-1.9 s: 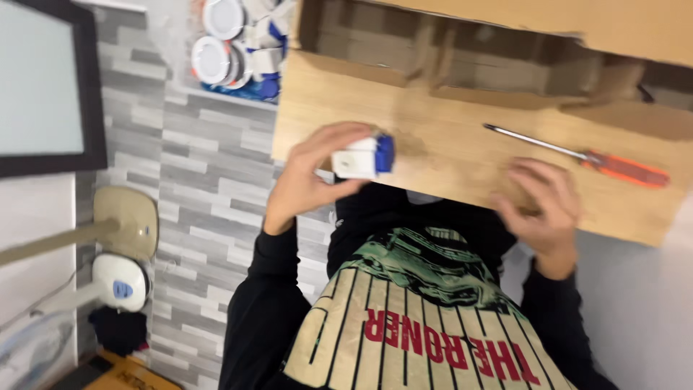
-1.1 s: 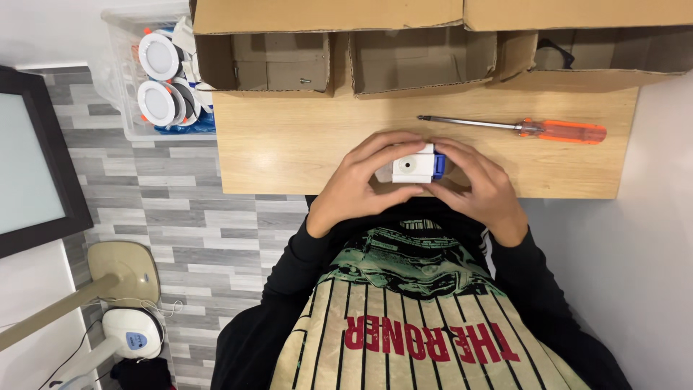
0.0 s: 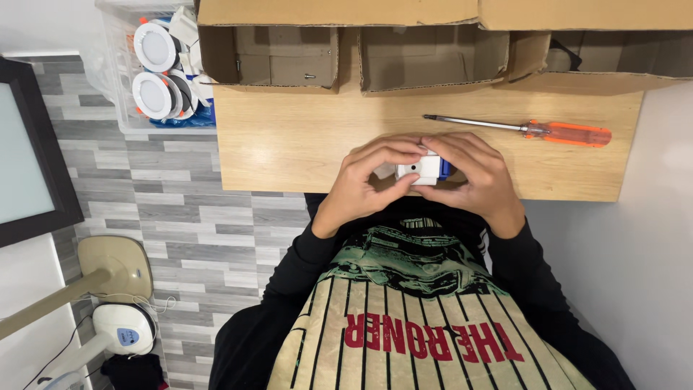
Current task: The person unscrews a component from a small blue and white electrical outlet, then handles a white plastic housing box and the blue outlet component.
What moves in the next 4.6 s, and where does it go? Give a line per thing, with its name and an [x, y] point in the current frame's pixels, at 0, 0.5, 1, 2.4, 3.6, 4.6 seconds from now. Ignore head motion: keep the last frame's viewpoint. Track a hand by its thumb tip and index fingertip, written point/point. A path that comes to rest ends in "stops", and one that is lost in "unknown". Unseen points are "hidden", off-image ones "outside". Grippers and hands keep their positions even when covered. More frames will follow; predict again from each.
small white plastic cap: [414, 167] hidden hidden hidden [330, 134] hidden
left hand: [421, 177]/[422, 159] [414, 175]/[430, 165] [415, 176]/[433, 167] [414, 173]/[433, 170] [327, 139]/[324, 120] [395, 82]/[408, 84]

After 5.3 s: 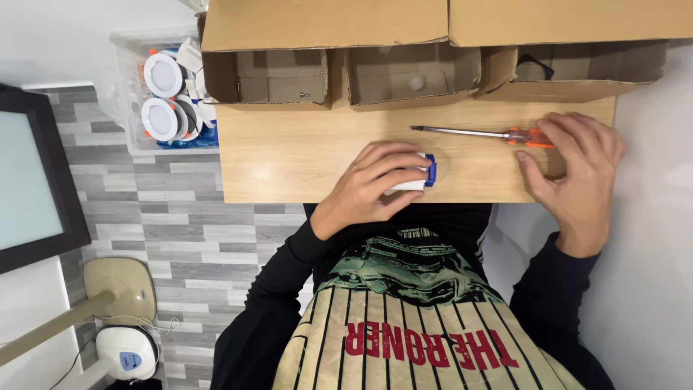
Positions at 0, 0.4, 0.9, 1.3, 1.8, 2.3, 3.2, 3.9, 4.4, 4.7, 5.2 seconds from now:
white and blue electrical outlet: [413, 172] [387, 150] stops
orange-handled screwdriver: [506, 135] [508, 148] [512, 179] [505, 173] stops
left hand: [424, 193]/[426, 175] [392, 166]/[399, 153] [402, 163]/[400, 142] stops
right hand: [522, 147]/[538, 129] [523, 162]/[544, 150] [559, 183]/[566, 172] [549, 175]/[555, 169] [539, 180]/[541, 171] [536, 185]/[536, 160] [546, 162]/[534, 165] [523, 197]/[541, 164] [534, 181]/[545, 174] [529, 193]/[545, 158] [529, 185]/[542, 173]

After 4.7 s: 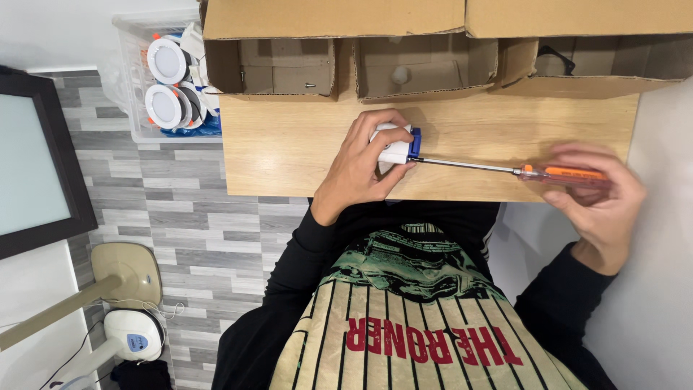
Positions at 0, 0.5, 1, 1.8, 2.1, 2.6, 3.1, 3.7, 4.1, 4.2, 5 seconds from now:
orange-handled screwdriver: [516, 171] [516, 173] [515, 175] [516, 178] [518, 175] [516, 176] [523, 176] [541, 176] [549, 169] stops
small metal screw: [413, 159] [413, 159] [413, 159] [413, 160] [413, 159] [413, 159] [415, 158] [361, 116] [300, 68] [295, 66] [257, 49]
left hand: [414, 160]/[410, 137] [414, 160]/[410, 135] [407, 163]/[410, 137] [407, 161]/[409, 136] [406, 161]/[408, 137] [406, 161]/[407, 135] [411, 160]/[408, 137] [397, 153]/[391, 145] [288, 83]/[272, 92] [314, 105]/[301, 114] [409, 163]/[411, 137]
right hand: [543, 193]/[563, 157] [544, 184]/[558, 171] [559, 167]/[557, 167] [561, 169]/[561, 166] [551, 190]/[577, 173] [562, 169]/[561, 168] [558, 190]/[573, 184] [583, 191]/[595, 185] [591, 189]/[602, 183] [587, 192]/[605, 181] [616, 177]/[623, 169]

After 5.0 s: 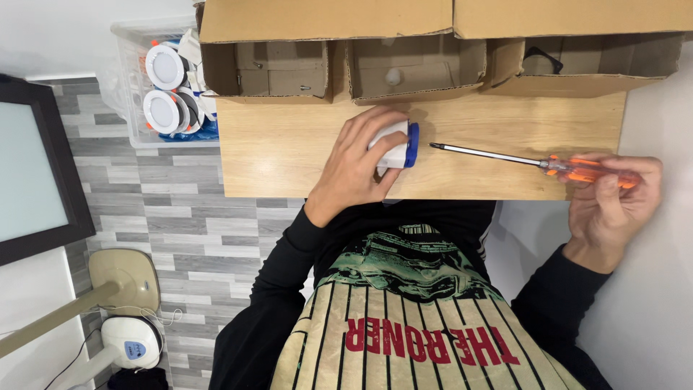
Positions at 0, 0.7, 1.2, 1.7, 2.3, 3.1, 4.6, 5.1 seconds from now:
orange-handled screwdriver: [544, 164] [519, 167] stops
right hand: [606, 175]/[612, 167] [580, 173]/[585, 166] [559, 169]/[565, 165] [557, 178]/[569, 170] [557, 161]/[559, 163] [561, 161]/[556, 165] [551, 170]/[557, 166] [534, 189]/[558, 155]

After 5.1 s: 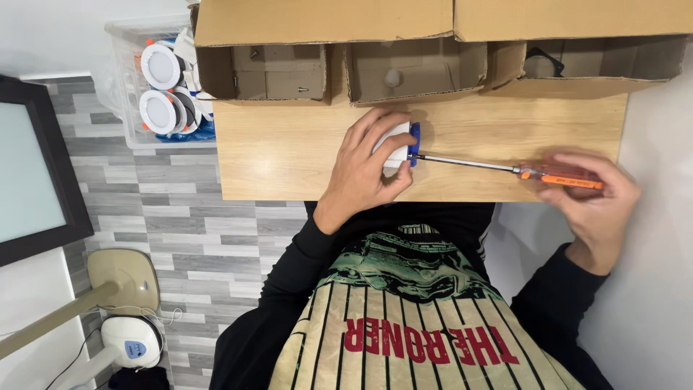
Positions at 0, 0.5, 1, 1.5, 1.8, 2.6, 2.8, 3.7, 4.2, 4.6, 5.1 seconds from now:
white and blue electrical outlet: [396, 145] [396, 145] [396, 145] [396, 145] [397, 145] [399, 147] [400, 150] [395, 123] [394, 129] [399, 135] [399, 133]
orange-handled screwdriver: [515, 169] [518, 173] [516, 176] [520, 170] [515, 171] [524, 171] [529, 169] [530, 155] [521, 164] [522, 165] [514, 157]
small metal screw: [414, 156] [412, 156] [412, 157] [411, 156] [411, 157] [417, 151] [385, 133] [246, 50] stops
left hand: [406, 159]/[411, 143] [405, 159]/[410, 143] [408, 156]/[410, 145] [406, 155]/[411, 147] [406, 155]/[410, 148] [418, 156]/[419, 150] [372, 140]/[374, 138] [410, 130]/[390, 102] [409, 142]/[396, 98] [414, 153]/[403, 122] [416, 157]/[405, 135]
right hand: [534, 191]/[559, 157] [552, 184]/[565, 175] [579, 169]/[557, 170] [556, 185]/[574, 174] [585, 162]/[558, 159] [574, 180]/[574, 177] [579, 178]/[577, 177] [577, 180]/[583, 170] [572, 182]/[576, 177] [575, 182]/[580, 177] [569, 170]/[571, 167]

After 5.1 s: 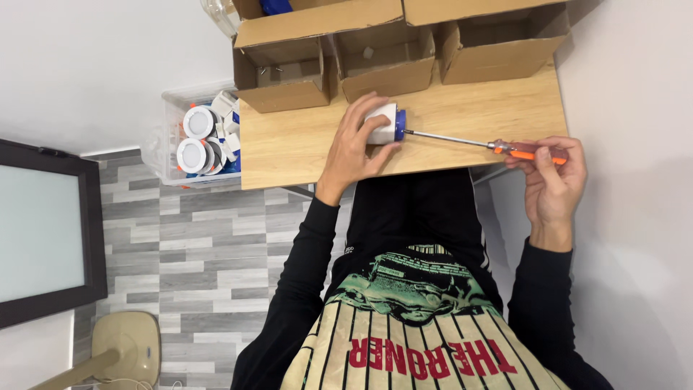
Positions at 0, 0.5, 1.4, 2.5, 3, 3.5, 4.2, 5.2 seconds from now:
white and blue electrical outlet: [384, 124] [384, 127] [386, 143] stops
orange-handled screwdriver: [491, 145] [488, 147] [496, 176] [496, 180] [496, 178] stops
small metal screw: [404, 131] [403, 136] [405, 169] stops
left hand: [401, 144]/[389, 123] [397, 141]/[399, 123] [394, 155]/[402, 136] stops
right hand: [539, 147]/[542, 147] [537, 146]/[540, 145] [536, 171]/[535, 173] [532, 182]/[539, 170] [542, 167]/[530, 165] [522, 188]/[539, 175] stops

